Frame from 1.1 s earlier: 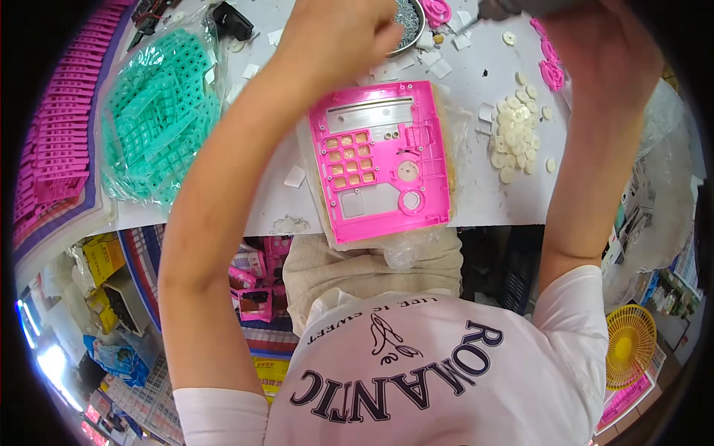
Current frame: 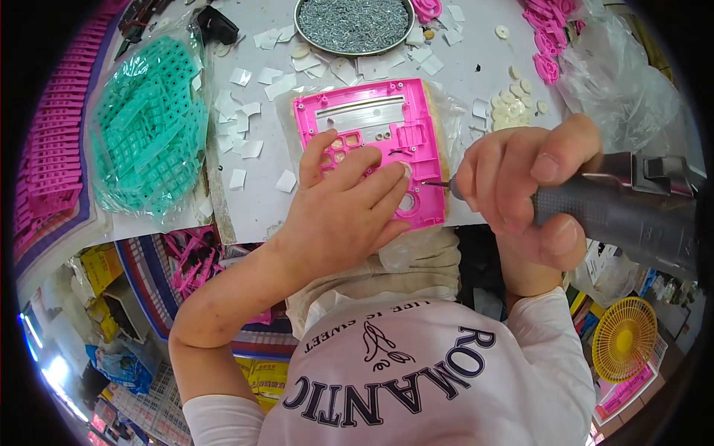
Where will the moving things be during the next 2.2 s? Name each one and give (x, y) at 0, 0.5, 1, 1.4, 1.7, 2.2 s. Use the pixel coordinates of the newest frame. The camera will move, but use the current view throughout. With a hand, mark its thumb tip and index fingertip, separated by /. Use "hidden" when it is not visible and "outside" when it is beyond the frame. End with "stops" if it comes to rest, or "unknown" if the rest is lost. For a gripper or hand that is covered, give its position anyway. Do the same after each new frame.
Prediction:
gray electric screwdriver: (611, 207) (565, 208) (650, 117) (624, 65) hidden hidden
teal rubber keypad: hidden hidden hidden hidden (188, 103) (360, 222)
left hand: (397, 228)/(403, 183) (382, 210)/(396, 185) (299, 161)/(300, 130) (153, 136)/(146, 131) (150, 134)/(171, 113) (340, 232)/(333, 199)
right hand: (564, 254)/(549, 154) (432, 205)/(449, 165) (626, 117)/(591, 25) (574, 52)/(561, 3) (521, 152)/(609, 74) (370, 239)/(341, 192)

